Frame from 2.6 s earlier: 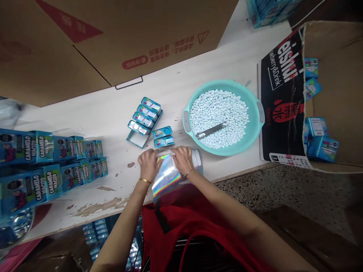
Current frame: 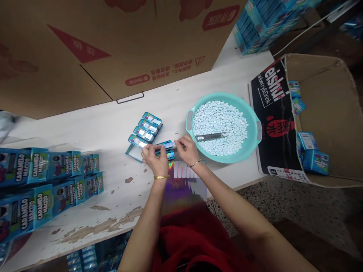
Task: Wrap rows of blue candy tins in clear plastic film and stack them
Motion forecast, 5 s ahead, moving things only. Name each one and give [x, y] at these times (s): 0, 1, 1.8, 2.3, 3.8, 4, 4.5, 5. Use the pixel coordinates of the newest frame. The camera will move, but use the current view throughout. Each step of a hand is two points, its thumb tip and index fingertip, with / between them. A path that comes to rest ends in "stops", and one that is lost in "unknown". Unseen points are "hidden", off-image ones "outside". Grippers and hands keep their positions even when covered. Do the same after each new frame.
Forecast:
pair of blue candy tins: [167, 150] [163, 150] [163, 149] [164, 151] [164, 151] [166, 151] [133, 171] [151, 168]
left hand: [162, 146]/[161, 149] [162, 147]/[152, 145] [161, 147]/[154, 142] [162, 180]/[152, 178] [90, 236]/[94, 224] [161, 180]/[152, 157] [135, 184]/[123, 161] [149, 183]/[148, 161]
right hand: [176, 141]/[176, 147] [173, 142]/[175, 141] [170, 141]/[173, 139] [188, 176]/[190, 166] [173, 168]/[188, 152] [174, 167]/[181, 154] [147, 163]/[154, 152] [165, 169]/[166, 155]

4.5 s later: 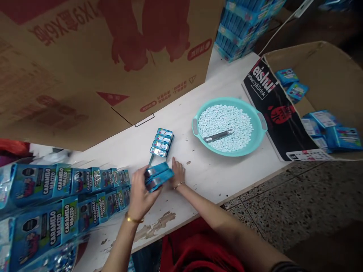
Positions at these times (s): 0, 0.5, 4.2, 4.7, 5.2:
pair of blue candy tins: [158, 176] [173, 173] hidden hidden outside
left hand: [162, 183]/[152, 165] [173, 182]/[169, 164] outside unknown
right hand: [168, 169]/[173, 159] [185, 171]/[183, 159] unknown

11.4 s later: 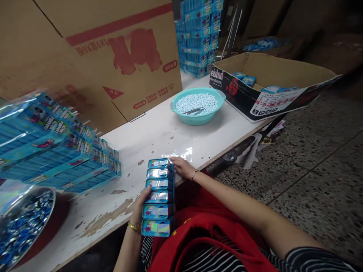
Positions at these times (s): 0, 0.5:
pair of blue candy tins: [158, 220] [166, 208]
display tray of blue candy tins: [159, 196] [167, 187]
clear plastic wrapping film: [179, 153] [172, 144]
left hand: [153, 187]/[159, 186] [163, 177]/[169, 178]
right hand: [173, 166]/[171, 168] [174, 153]/[171, 155]

